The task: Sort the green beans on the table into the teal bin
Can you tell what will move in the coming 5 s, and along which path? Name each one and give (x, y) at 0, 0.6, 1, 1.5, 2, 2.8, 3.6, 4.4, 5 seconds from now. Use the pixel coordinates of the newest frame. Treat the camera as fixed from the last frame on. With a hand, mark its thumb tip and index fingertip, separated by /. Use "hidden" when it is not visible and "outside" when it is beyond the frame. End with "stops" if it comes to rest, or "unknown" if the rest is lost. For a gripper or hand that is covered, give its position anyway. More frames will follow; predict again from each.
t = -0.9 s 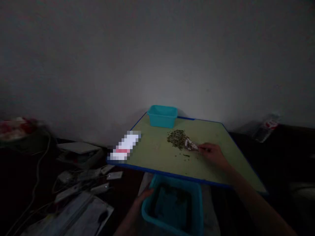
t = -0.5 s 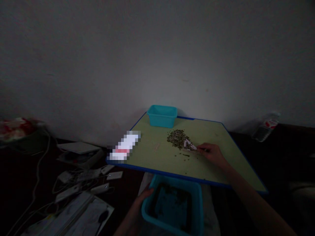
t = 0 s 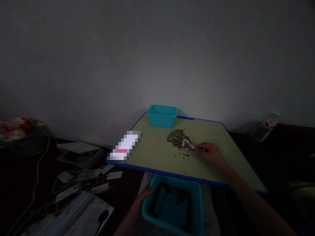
metal scraper with dark handle: (190, 146) (185, 146) (180, 151) (197, 149) (200, 155) (213, 169) (203, 164) (195, 166) (188, 159)
teal plastic bin with beans: (173, 206) (174, 205) (175, 205) (176, 204) (180, 205) (187, 206) (186, 206) (182, 205) (178, 203)
right hand: (197, 149)/(194, 149) (191, 149)/(188, 149) (186, 151)/(183, 152) (204, 152)/(201, 152) (207, 158)/(204, 157) (222, 174)/(219, 174) (211, 169)/(208, 168) (204, 170)/(200, 169) (196, 164)/(192, 164)

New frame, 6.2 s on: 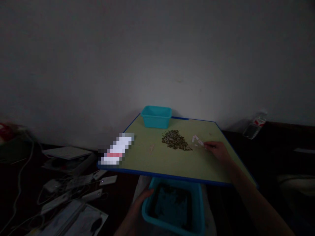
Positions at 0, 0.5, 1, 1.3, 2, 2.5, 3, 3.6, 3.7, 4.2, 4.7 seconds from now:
metal scraper with dark handle: (200, 143) (196, 146) (195, 147) (195, 147) (205, 152) (207, 153) (205, 154) (204, 153) (203, 153) (198, 151) (196, 151)
teal plastic bin with beans: (174, 206) (176, 207) (177, 208) (178, 208) (179, 208) stops
left hand: (156, 187)/(161, 181) (156, 189)/(163, 184) (159, 190)/(166, 185) (158, 190)/(166, 187) (160, 191)/(169, 188) (160, 192)/(171, 193) (159, 192)/(169, 189) (161, 193)/(169, 187) (160, 193)/(169, 187) (160, 193)/(171, 192) (160, 193)/(170, 191)
right hand: (205, 145)/(203, 145) (203, 147)/(200, 147) (202, 149)/(198, 148) (201, 149)/(198, 149) (212, 156)/(209, 155) (215, 157)/(212, 157) (214, 159)/(211, 158) (212, 158)/(208, 157) (212, 158)/(208, 157) (205, 153)/(201, 152) (204, 153)/(201, 153)

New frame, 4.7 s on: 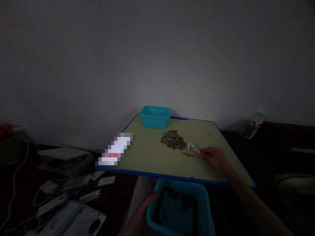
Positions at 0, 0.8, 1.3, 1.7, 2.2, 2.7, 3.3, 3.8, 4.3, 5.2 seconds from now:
metal scraper with dark handle: (195, 151) (196, 154) (194, 158) (194, 158) (189, 163) (186, 168) (195, 152) (194, 153) stops
left hand: (158, 193)/(168, 191) (159, 193)/(171, 191) (160, 191)/(170, 190) (160, 192)/(169, 188) (158, 192)/(168, 187) (159, 191)/(169, 190) (157, 190)/(165, 186) (156, 191)/(165, 185) (156, 191)/(167, 189) (158, 192)/(168, 190)
right hand: (203, 153)/(199, 153) (204, 157)/(201, 156) (203, 163)/(199, 163) (202, 163)/(199, 163) (198, 168)/(194, 168) (196, 171)/(192, 172) (204, 156)/(200, 156) (202, 157)/(198, 157) (201, 161)/(197, 160) (200, 161)/(195, 159)

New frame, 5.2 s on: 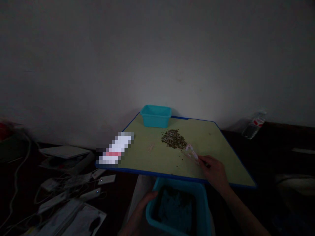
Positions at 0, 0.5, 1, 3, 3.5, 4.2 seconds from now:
metal scraper with dark handle: (193, 154) (197, 154) (195, 152) (188, 151) (181, 162) (183, 162)
right hand: (201, 160)/(197, 158) (204, 161)/(200, 159) (203, 157)/(198, 156) (196, 157)/(192, 156) (189, 167)/(186, 167) (191, 166)/(187, 167)

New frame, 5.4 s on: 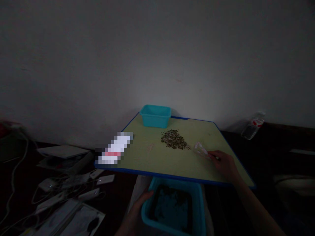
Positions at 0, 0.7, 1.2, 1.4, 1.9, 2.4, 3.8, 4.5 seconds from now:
metal scraper with dark handle: (202, 150) (200, 149) (200, 149) (198, 148) (197, 148) (196, 148) (194, 149) (192, 150)
right hand: (211, 155)/(207, 154) (209, 154)/(204, 152) (208, 154)/(203, 153) (207, 154)/(203, 152) (205, 152)/(201, 152) (204, 153)/(200, 152) (202, 153)/(197, 153) (200, 155)/(195, 155)

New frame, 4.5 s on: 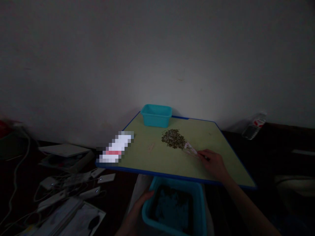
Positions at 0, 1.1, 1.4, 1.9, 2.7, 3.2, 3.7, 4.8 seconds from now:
metal scraper with dark handle: (192, 150) (190, 148) (189, 146) (188, 147) stops
right hand: (201, 155)/(196, 154) (198, 153)/(193, 152) (197, 152)/(192, 151) (195, 152)/(191, 151) stops

